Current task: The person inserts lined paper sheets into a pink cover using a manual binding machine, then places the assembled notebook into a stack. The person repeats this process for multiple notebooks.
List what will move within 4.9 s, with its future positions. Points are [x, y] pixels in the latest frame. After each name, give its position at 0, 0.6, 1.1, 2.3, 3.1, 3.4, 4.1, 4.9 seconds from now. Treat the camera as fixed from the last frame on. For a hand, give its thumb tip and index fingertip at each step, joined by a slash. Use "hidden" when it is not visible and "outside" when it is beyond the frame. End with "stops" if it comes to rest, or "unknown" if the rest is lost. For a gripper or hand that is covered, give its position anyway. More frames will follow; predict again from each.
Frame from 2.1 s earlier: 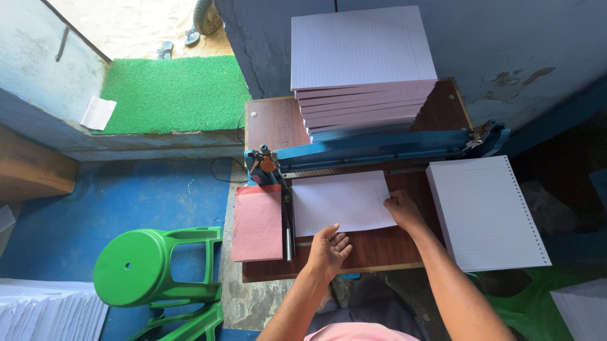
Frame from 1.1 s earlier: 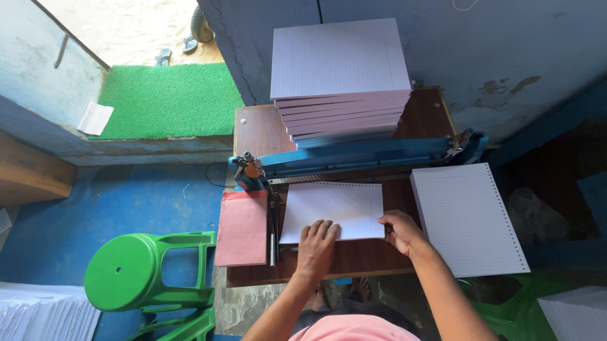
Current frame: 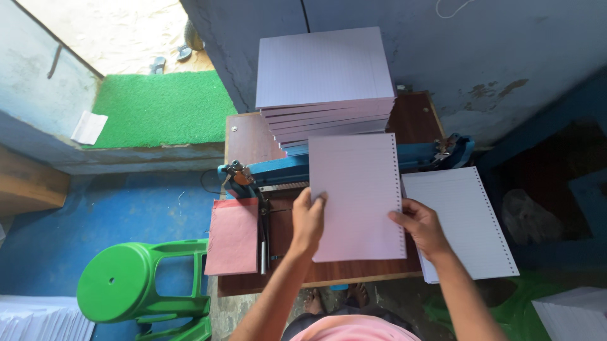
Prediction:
bundle of lined paper sheets: [356, 197] [436, 227] [456, 225] [458, 224] [448, 226] stops
left hand: [323, 194]/[328, 189] [400, 225]/[396, 224] [418, 220]/[409, 221] [432, 223]/[416, 217] [410, 204]/[395, 192] [369, 159]/[362, 148] [305, 117]/[311, 101] [321, 102]/[319, 86]
right hand: [391, 216]/[389, 207] [466, 239]/[468, 231] [481, 239]/[492, 223] [484, 216]/[498, 215] [485, 182]/[502, 170] [421, 133]/[427, 120] [357, 99]/[357, 91] [358, 94]/[361, 88]

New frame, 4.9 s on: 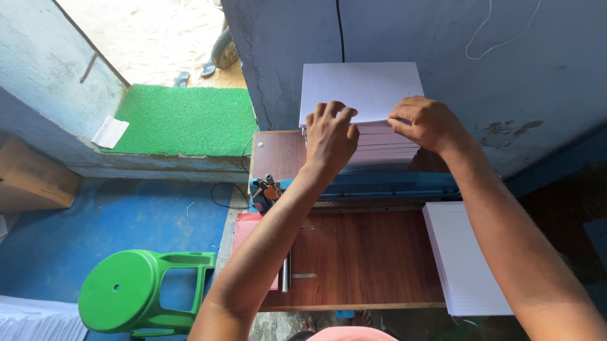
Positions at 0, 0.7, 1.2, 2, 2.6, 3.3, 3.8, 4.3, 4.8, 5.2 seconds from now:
bundle of lined paper sheets: [361, 92] [361, 96] [375, 113] [375, 186] [367, 228] [365, 222] [365, 223] [365, 229] [357, 239] [353, 240]
left hand: [353, 127]/[353, 112] [353, 125]/[359, 117] [338, 128]/[341, 123] [317, 173]/[301, 176] [313, 225]/[312, 216] [311, 225]/[315, 218] [310, 223]/[315, 220] [308, 233]/[314, 226] [301, 253]/[311, 243] [306, 268]/[316, 258]
right hand: [390, 122]/[392, 117] [395, 140]/[398, 124] [431, 129]/[429, 121] [453, 177]/[456, 177] [414, 230]/[411, 216] [410, 222]/[407, 214] [421, 223]/[419, 218] [432, 222]/[420, 223] [412, 248]/[408, 245] [405, 258]/[407, 249]

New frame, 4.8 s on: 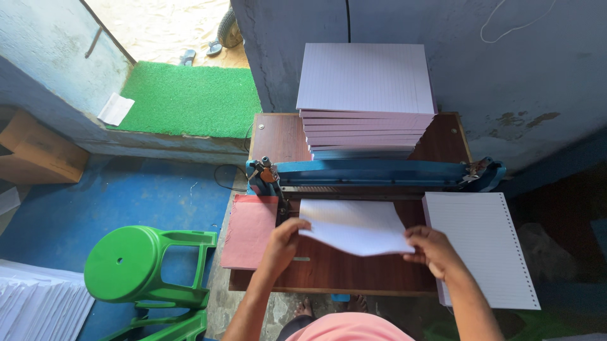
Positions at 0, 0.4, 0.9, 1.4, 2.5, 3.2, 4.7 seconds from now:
bundle of lined paper sheets: [354, 226] [350, 228] [343, 222] stops
left hand: [297, 237]/[307, 228] [302, 252]/[312, 243] [304, 258]/[309, 239] [330, 256]/[333, 251] [325, 247]/[331, 249] stops
right hand: [409, 238]/[405, 235] [401, 247]/[404, 239] [391, 238]/[389, 231] [386, 236]/[383, 230] [388, 229]/[386, 226] stops

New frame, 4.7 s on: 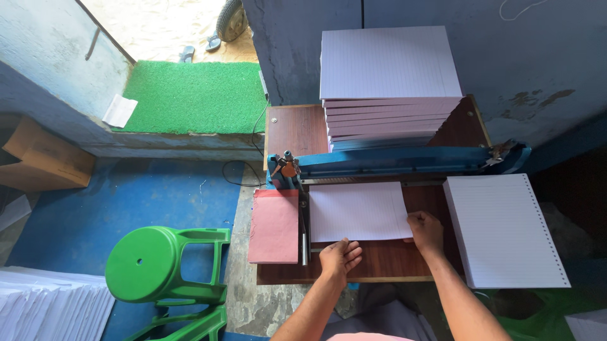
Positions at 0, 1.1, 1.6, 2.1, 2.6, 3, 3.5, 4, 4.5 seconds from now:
bundle of lined paper sheets: [359, 211] [362, 215] [371, 208] [398, 192] [468, 224] [492, 234] [494, 234] [491, 234] [497, 234]
left hand: [345, 239]/[350, 241] [358, 250]/[364, 235] [358, 220]/[366, 211] [365, 195]/[369, 192] [432, 220]/[428, 219] [457, 228]/[450, 232] [455, 227]/[444, 226] [458, 229]/[428, 220] [485, 226]/[460, 229]
right hand: [408, 214]/[405, 215] [408, 228]/[411, 231] [411, 218]/[405, 212] [427, 204]/[423, 197] [501, 230]/[499, 221] [519, 238]/[525, 227] [520, 237]/[527, 228] [529, 215]/[523, 226] [541, 207]/[517, 222]

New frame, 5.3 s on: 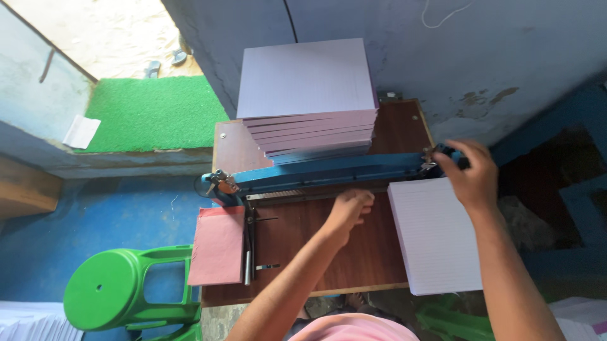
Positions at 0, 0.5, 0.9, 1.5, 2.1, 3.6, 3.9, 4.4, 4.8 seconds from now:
bundle of lined paper sheets: [305, 78] [305, 78] [305, 76] [306, 77] [306, 74] [302, 84] [307, 76] [316, 80] [316, 181]
left hand: [369, 196]/[371, 195] [339, 186]/[343, 183] [335, 192]/[339, 189] [336, 192]/[342, 190] [323, 133]/[320, 122] [299, 108]/[299, 103] [248, 90]/[242, 89] [233, 84]/[227, 79] [257, 178]/[251, 177]
right hand: [436, 157]/[448, 144] [368, 114]/[368, 100] [371, 103]/[371, 96] [370, 102]/[372, 101] [368, 83]/[372, 82] [378, 87]/[359, 78] [373, 62]/[360, 55] [405, 63]/[405, 63] [390, 170]/[389, 165]

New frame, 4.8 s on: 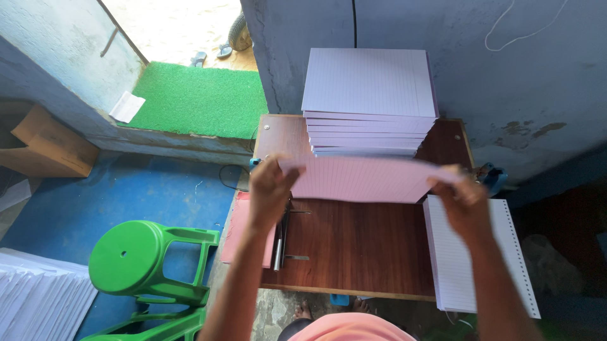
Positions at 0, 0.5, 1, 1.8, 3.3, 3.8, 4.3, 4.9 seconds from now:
bundle of lined paper sheets: [365, 179] [356, 217] [358, 216] [358, 215] [358, 216] [350, 231] [349, 226] [340, 223]
left hand: [302, 169]/[298, 167] [308, 216]/[306, 212] [305, 210]/[309, 202] [304, 209]/[309, 205] [301, 210]/[307, 203] [303, 243]/[307, 237] [303, 242]/[310, 237] [322, 254]/[323, 249]
right hand: [434, 182]/[431, 178] [402, 221]/[399, 214] [407, 218]/[400, 214] [414, 215]/[405, 208] [420, 215]/[416, 213] [408, 251]/[404, 248] [397, 247]/[396, 241] [386, 242]/[384, 234]

